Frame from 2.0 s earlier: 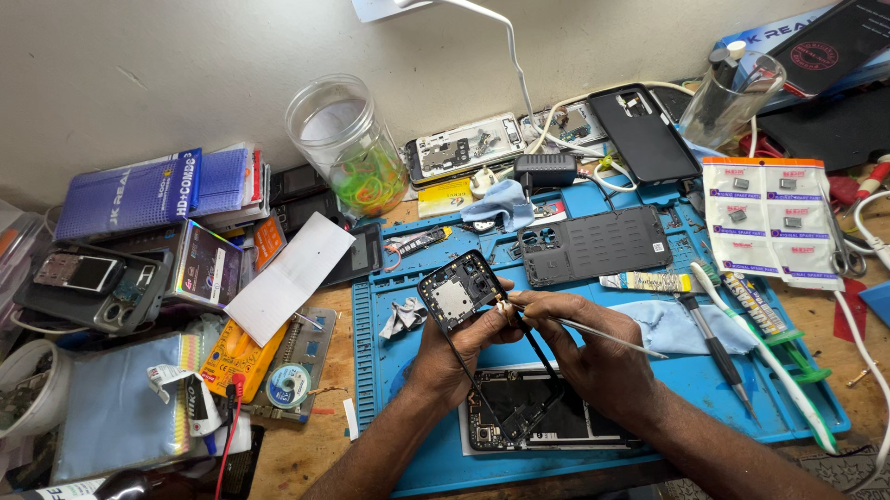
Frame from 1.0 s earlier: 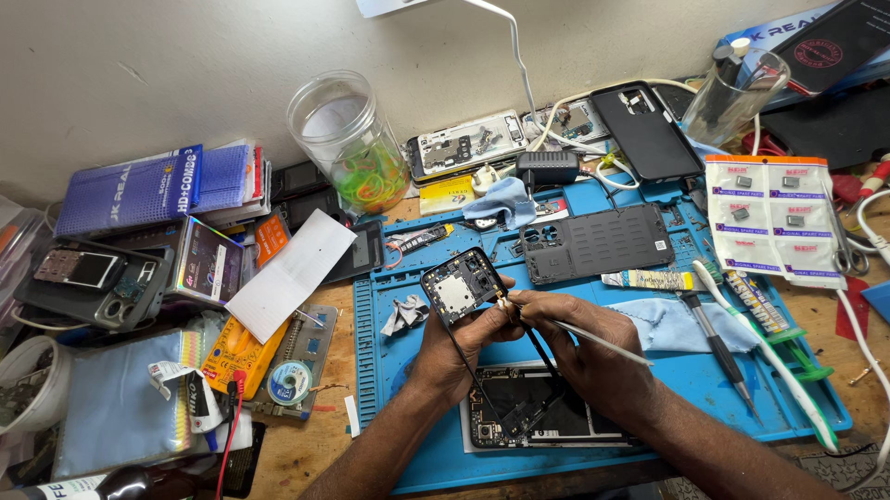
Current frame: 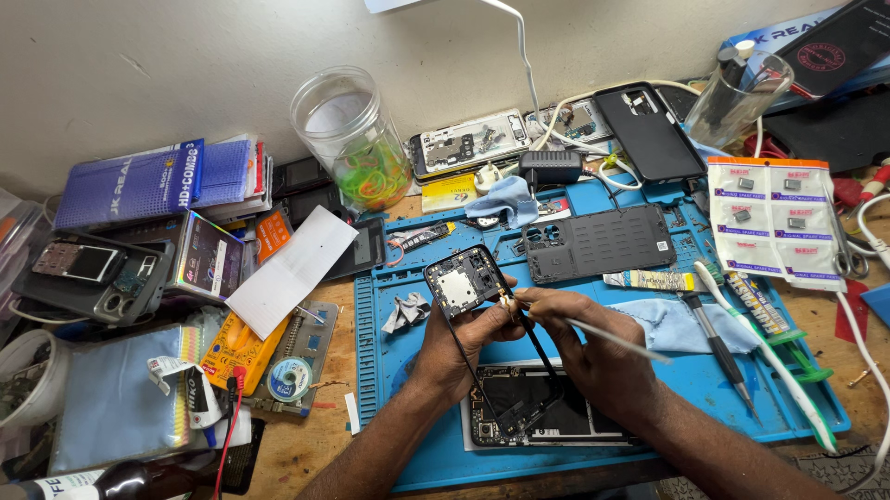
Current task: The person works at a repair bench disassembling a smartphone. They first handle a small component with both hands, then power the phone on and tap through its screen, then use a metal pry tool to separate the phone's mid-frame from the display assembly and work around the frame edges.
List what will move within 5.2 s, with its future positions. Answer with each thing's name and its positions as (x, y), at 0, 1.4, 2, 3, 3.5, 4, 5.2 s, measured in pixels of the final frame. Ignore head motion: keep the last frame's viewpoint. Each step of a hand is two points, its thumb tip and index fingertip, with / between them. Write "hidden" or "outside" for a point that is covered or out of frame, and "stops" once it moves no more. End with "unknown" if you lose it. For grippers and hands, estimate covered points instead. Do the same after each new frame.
black phone mid-frame: (491, 340) (492, 342) (494, 338) (514, 333) (514, 334) (515, 332) (500, 323)
long metal tweezers: (598, 332) (599, 327) (596, 339) (624, 336) (626, 336) (626, 335) (633, 277)
left hand: (506, 307)/(508, 283) (507, 307)/(508, 282) (510, 306)/(512, 282) (526, 296)/(531, 284) (528, 298)/(533, 282) (530, 296)/(536, 282) (527, 301)/(535, 293)
right hand: (539, 319)/(537, 304) (540, 321)/(537, 304) (537, 323)/(536, 308) (555, 319)/(554, 306) (557, 318)/(558, 303) (557, 316)/(558, 302) (563, 294)/(565, 276)

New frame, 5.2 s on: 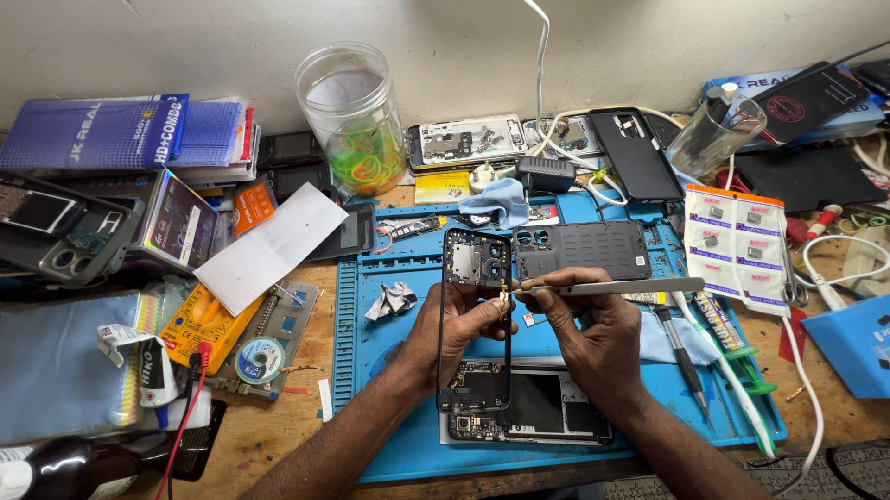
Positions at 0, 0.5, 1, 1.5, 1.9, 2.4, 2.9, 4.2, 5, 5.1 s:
black phone mid-frame: (476, 322) (474, 323) (474, 324) (471, 325) (470, 327) (469, 328) (469, 333) (494, 330) stops
long metal tweezers: (609, 287) (606, 293) (608, 297) (607, 293) (604, 304) (592, 312) (590, 318) (606, 327) (608, 336) (611, 335)
right hand: (542, 298)/(545, 281) (537, 299)/(541, 286) (537, 301)/(542, 289) (537, 302)/(542, 290) (532, 306)/(540, 292) (523, 314)/(531, 296) (522, 318)/(529, 300) (540, 315)/(550, 303) stops

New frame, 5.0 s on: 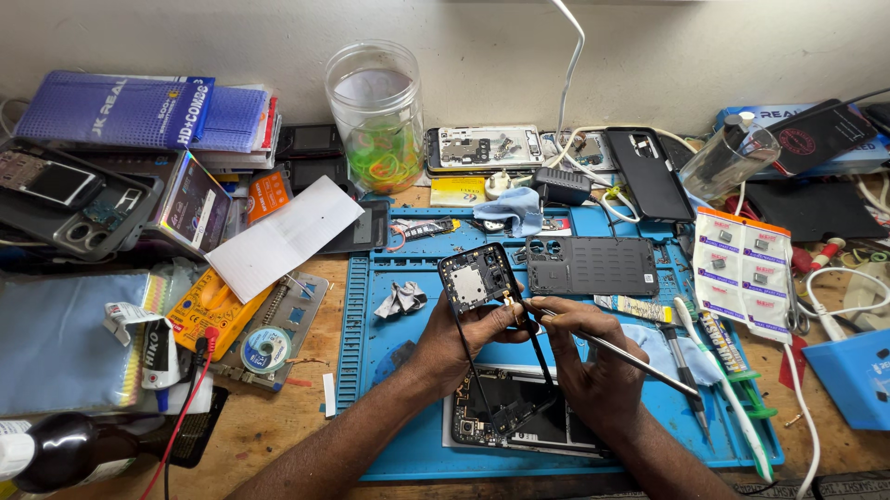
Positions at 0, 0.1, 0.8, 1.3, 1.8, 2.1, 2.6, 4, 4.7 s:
long metal tweezers: (612, 350) (614, 350) (636, 334) (631, 324) (609, 345) (608, 345) (608, 343) (611, 342) (614, 339)
left hand: (516, 307)/(519, 293) (515, 308)/(519, 292) (515, 305)/(522, 290) (504, 293)/(511, 291) (499, 291)/(506, 290) (502, 292)/(508, 293) stops
right hand: (547, 328)/(559, 316) (547, 327)/(560, 315) (566, 317)/(580, 297) (561, 316)/(568, 298) (544, 329)/(545, 315) (543, 328)/(544, 315) (544, 325)/(545, 314) stops

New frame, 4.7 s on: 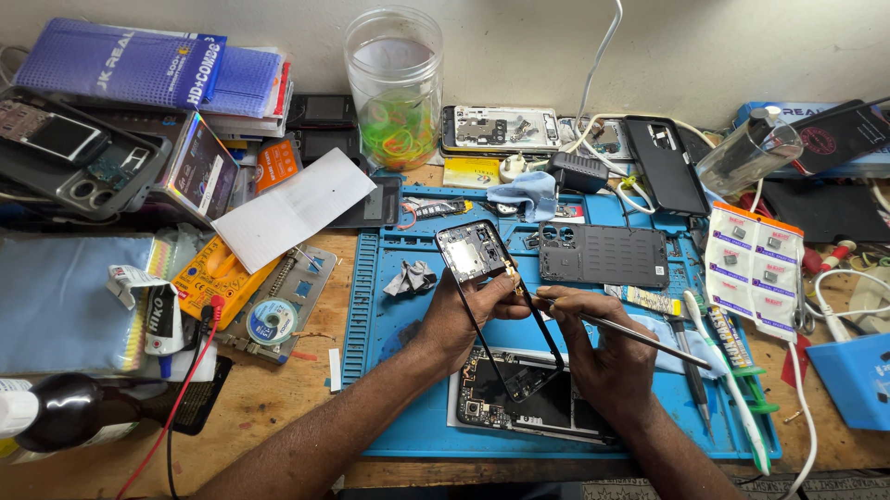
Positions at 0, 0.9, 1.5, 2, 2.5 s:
long metal tweezers: (620, 329) (616, 331) (618, 321) (604, 339) (599, 346)

